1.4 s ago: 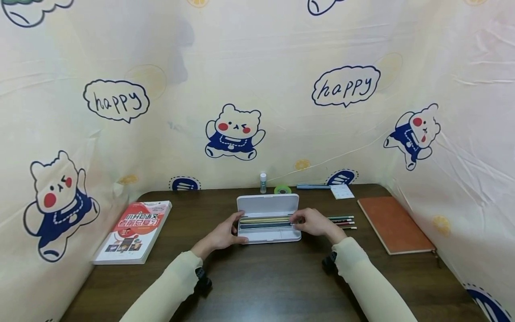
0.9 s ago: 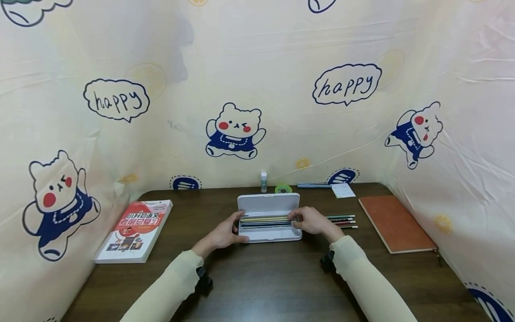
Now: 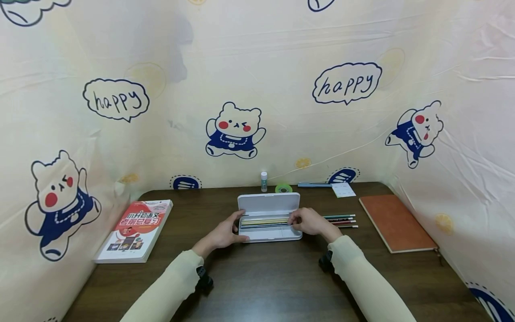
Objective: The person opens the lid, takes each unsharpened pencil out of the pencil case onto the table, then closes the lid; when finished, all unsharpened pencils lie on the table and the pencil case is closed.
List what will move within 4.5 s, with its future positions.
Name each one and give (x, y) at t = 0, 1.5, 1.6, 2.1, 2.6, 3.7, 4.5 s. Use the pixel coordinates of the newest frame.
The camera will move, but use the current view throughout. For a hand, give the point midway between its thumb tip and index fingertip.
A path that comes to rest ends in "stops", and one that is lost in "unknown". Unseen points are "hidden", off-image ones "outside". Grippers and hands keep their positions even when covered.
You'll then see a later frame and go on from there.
dark blue pencil: (267, 224) (290, 220) (295, 219) (317, 220) (329, 224) (331, 230) (331, 231)
right hand: (283, 227) (306, 218) (311, 218) (332, 220) (343, 224) (343, 228) (314, 219)

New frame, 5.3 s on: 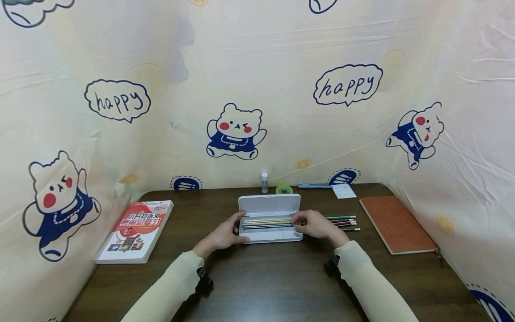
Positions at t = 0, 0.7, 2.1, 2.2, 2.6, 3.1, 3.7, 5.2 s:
dark blue pencil: (267, 225) (267, 225) (290, 222) (294, 222) (312, 223) (328, 228) (331, 234) (332, 235)
right hand: (285, 226) (282, 228) (307, 222) (311, 221) (328, 222) (341, 227) (345, 233) (300, 223)

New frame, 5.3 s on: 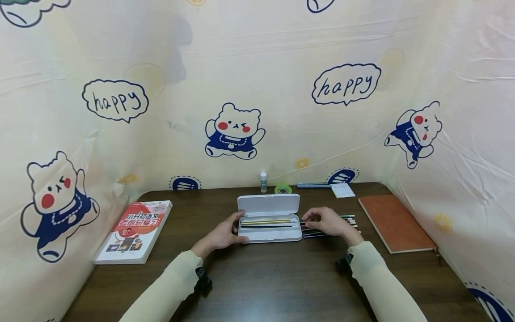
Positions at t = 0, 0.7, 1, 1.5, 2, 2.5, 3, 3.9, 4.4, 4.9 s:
dark pencil: (266, 226) (266, 226) (267, 227) (268, 226) (279, 225) (299, 224) (320, 228) (331, 236) stops
right hand: (297, 223) (282, 228) (282, 228) (284, 226) (295, 223) (315, 222) (336, 227) (344, 235) (343, 236) (328, 225)

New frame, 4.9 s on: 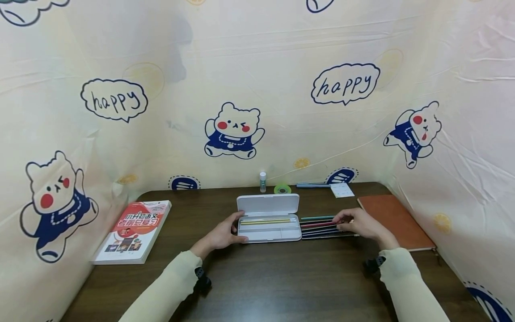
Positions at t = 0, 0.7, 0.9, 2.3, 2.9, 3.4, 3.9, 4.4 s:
yellow pencil: (266, 223) (266, 223) (266, 223) (266, 223) (268, 225) (283, 225) (305, 226) (326, 234)
right hand: (328, 225) (295, 224) (289, 224) (281, 228) (282, 224) (298, 223) (321, 225) (338, 233)

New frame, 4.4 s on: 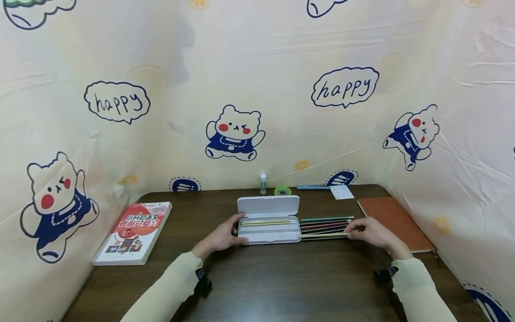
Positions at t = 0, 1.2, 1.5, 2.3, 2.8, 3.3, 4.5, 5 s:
right hand: (338, 234) (344, 241) (341, 239) (308, 223) (290, 223) (283, 224) stops

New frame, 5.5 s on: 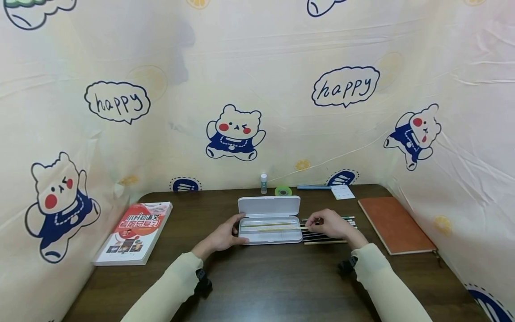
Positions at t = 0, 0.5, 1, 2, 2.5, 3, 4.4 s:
yellow pencil: (283, 229) (305, 231) (327, 239) (334, 246) stops
right hand: (300, 228) (322, 232) (340, 239) (346, 244) (337, 237) (314, 228) (281, 231)

